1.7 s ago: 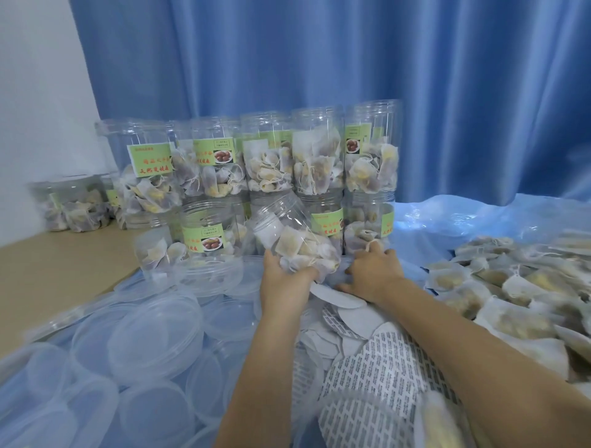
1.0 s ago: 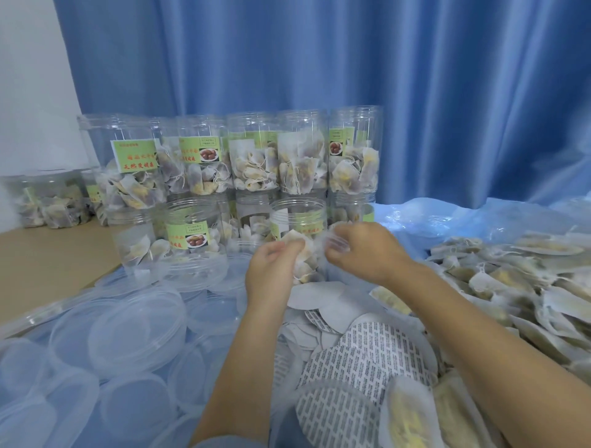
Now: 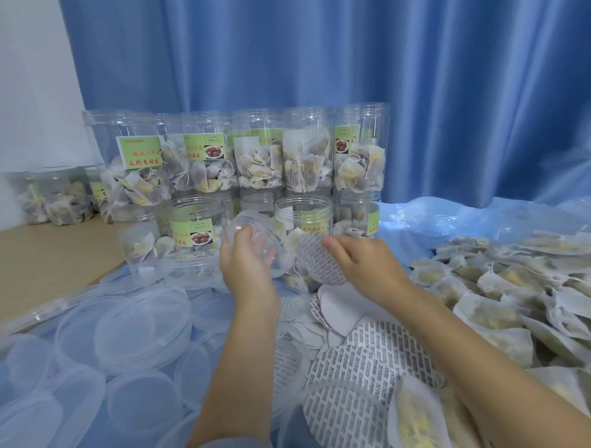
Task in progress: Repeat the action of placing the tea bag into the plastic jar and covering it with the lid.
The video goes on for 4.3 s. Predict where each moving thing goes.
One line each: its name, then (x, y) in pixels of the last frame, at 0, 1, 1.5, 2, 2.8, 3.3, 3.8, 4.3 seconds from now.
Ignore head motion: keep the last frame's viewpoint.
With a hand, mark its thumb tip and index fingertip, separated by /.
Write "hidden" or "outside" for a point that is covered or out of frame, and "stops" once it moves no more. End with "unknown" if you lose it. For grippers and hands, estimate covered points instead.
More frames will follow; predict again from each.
clear jar of tea bags with green label: (303, 233) (303, 233) (303, 233) (296, 243) (314, 221) (310, 245) (311, 238) (324, 221)
clear plastic screw lid: (260, 242) (291, 220) (315, 209) (295, 201) (365, 195) (361, 234) (368, 226) (356, 186)
round white seal liner with printed side: (321, 259) (291, 220) (315, 209) (295, 199) hidden hidden hidden (359, 182)
left hand: (251, 228)/(248, 220) (316, 226)/(289, 200) (298, 208)/(307, 206) (268, 243)/(265, 239) (259, 205)/(266, 212) (262, 219)/(274, 229) (266, 216)/(273, 220) (260, 218)/(299, 228)
right hand: (322, 240)/(328, 270) (297, 217)/(304, 194) (289, 232)/(302, 170) (270, 215)/(280, 192) (340, 205)/(354, 156) (367, 284)/(350, 205) (346, 251)/(349, 177) (333, 250)/(356, 184)

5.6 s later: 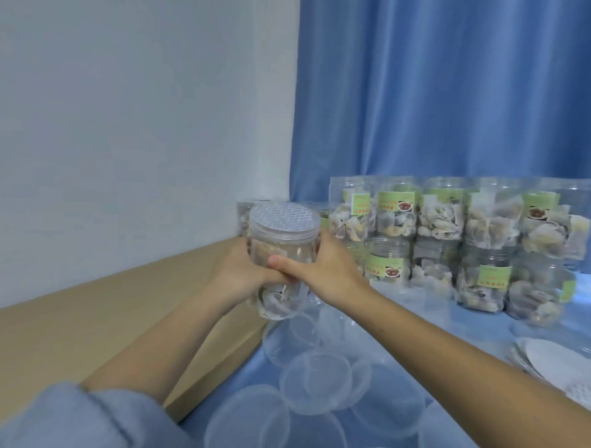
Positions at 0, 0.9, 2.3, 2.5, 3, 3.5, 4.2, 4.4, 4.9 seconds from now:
clear jar of tea bags with green label: (283, 263) (281, 244) (328, 219) (328, 215) (317, 201) hidden hidden hidden hidden
clear plastic screw lid: (284, 221) (278, 219) (329, 204) (328, 202) (318, 189) hidden hidden hidden hidden
round white seal liner with printed side: (284, 217) (278, 217) (329, 202) (328, 201) (318, 188) hidden hidden hidden hidden
left hand: (295, 283)/(281, 258) (287, 254)/(282, 241) (304, 228)/(308, 224) (309, 227)/(317, 223) (296, 216)/(301, 206) (345, 249)/(346, 238) (554, 303)/(580, 271) (494, 274)/(510, 259) (403, 270)/(394, 246)
right hand: (263, 261)/(290, 227) (277, 241)/(278, 219) (318, 218)/(344, 212) (316, 221)/(338, 214) (297, 213)/(294, 209) (344, 240)/(332, 234) (564, 282)/(548, 251) (531, 280)/(528, 249) (418, 265)/(419, 238)

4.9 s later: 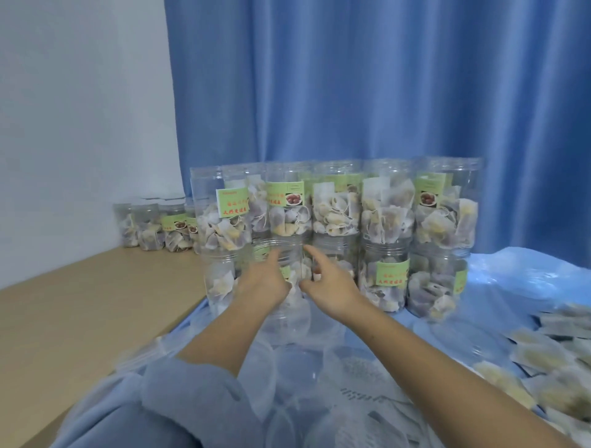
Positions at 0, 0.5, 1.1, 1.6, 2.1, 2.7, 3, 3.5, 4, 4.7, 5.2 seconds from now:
clear jar of tea bags with green label: (281, 270) (339, 270) (399, 303) (392, 303) (413, 315) (415, 330) (446, 337) stops
clear plastic screw lid: hidden hidden hidden hidden hidden hidden (468, 355) (468, 355) (465, 348) (463, 341) (464, 300)
round white seal liner with printed side: hidden hidden hidden (431, 383) (431, 383) (431, 383) (431, 383) (408, 372) (415, 312) (359, 294) (364, 300)
round white seal liner with printed side: hidden hidden hidden hidden hidden (408, 397) (408, 397) (409, 410) (408, 349) (415, 386) (415, 386)
left hand: (289, 281)/(280, 250) (330, 237)/(328, 229) (382, 284)/(378, 270) (374, 317)/(346, 282) (399, 319)/(382, 307) (376, 321)/(381, 316) (399, 346)/(396, 350) (401, 361)/(384, 341) (411, 322)/(378, 282) (361, 296)/(354, 293) (361, 300)/(359, 293)
right hand: (301, 276)/(304, 240) (337, 245)/(338, 223) (388, 293)/(388, 272) (451, 334)/(444, 340) (485, 362)/(469, 349) (413, 226)/(414, 214) (411, 277)/(400, 266) (406, 391)/(430, 340) (440, 302)/(443, 299) (467, 348)/(474, 331) (477, 312)/(470, 290)

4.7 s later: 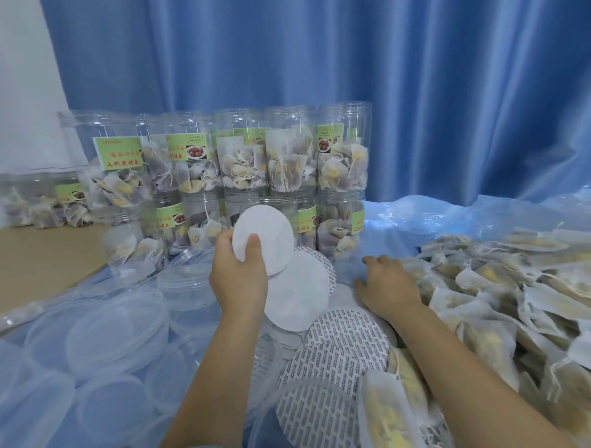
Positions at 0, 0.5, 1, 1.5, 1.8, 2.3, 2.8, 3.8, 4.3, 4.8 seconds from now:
clear jar of tea bags with green label: (277, 211) (277, 211) (277, 211) (277, 211) (277, 211) (257, 221) (239, 230) (232, 234) (227, 203) (258, 230)
clear plastic screw lid: (356, 271) (348, 231) (318, 209) (274, 221) (278, 231) (282, 234) (300, 192) (289, 210) (294, 185) (321, 227)
round white seal liner with printed side: (263, 239) (270, 245) (282, 228) (291, 228) (305, 237) (285, 235) (308, 191) (301, 206) hidden hidden
left hand: (250, 233)/(244, 231) (251, 237)/(253, 233) (263, 230)/(268, 223) (259, 224)/(252, 230) (299, 226)/(287, 235) (291, 232)/(237, 216) (258, 245)/(262, 240) (251, 258)/(249, 257) (224, 208)/(208, 223) (244, 226)/(226, 230)
right hand: (356, 274)/(364, 261) (355, 238)/(354, 222) (335, 219)/(320, 209) (317, 221)/(284, 229) (309, 232)/(286, 238) (322, 225)/(292, 234) (322, 204)/(306, 178) (277, 251)/(286, 205) (302, 202)/(307, 178) (314, 231)/(326, 175)

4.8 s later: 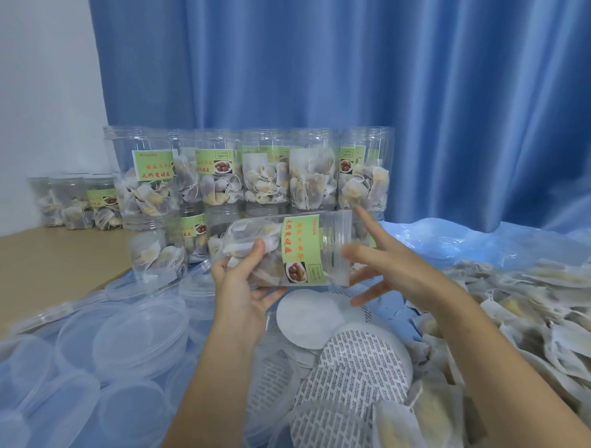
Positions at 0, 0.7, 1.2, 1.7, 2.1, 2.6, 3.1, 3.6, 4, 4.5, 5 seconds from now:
clear jar of tea bags with green label: (286, 249) (291, 246) (297, 260) (302, 244) (300, 234) (324, 214) (284, 221) (85, 254) (27, 314) (7, 215) (7, 215)
clear plastic screw lid: (342, 248) (345, 243) (347, 254) (342, 229) (325, 218) (336, 182) (287, 174) (78, 193) (11, 254) outside outside
round white seal liner with printed side: hidden hidden hidden (336, 234) (322, 218) (339, 174) (267, 148) outside outside hidden hidden
left hand: (267, 242)/(248, 244) (269, 239)/(252, 242) (270, 247)/(265, 258) (262, 243)/(276, 252) (251, 241)/(267, 249) (309, 261)/(285, 208) (287, 254)/(232, 201) outside outside outside outside/(7, 227)
right hand: (336, 252)/(348, 197) (339, 245)/(342, 199) (320, 298)/(329, 221) (307, 274)/(323, 193) (309, 255)/(342, 198) (308, 248)/(347, 191) (229, 226)/(278, 190) outside outside outside outside/(16, 212)

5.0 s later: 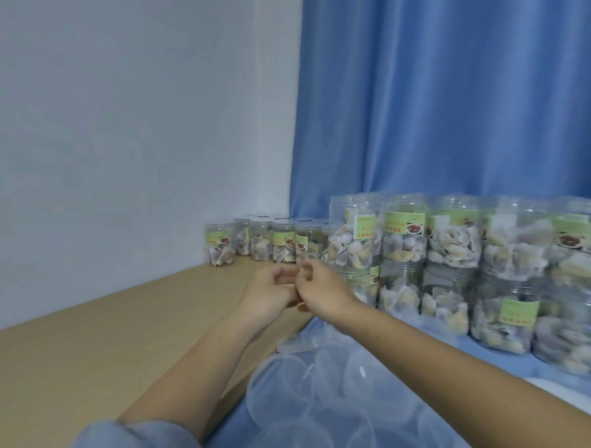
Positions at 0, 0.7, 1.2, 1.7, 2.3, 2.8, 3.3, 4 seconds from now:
clear jar of tea bags with green label: (355, 232) (353, 225) (384, 223) (553, 296) (532, 313) (512, 328) (526, 334) (527, 333)
left hand: (298, 298)/(302, 275) (370, 252)/(337, 227) (390, 251)/(361, 214) (566, 323)/(507, 280) (520, 337)/(488, 307) (514, 357)/(501, 329) (523, 357)/(538, 354) (518, 355)/(534, 351)
right hand: (297, 277)/(298, 262) (365, 241)/(379, 218) (378, 242)/(406, 215) (547, 304)/(562, 277) (528, 327)/(550, 295) (547, 353)/(535, 336) outside (581, 285)/outside

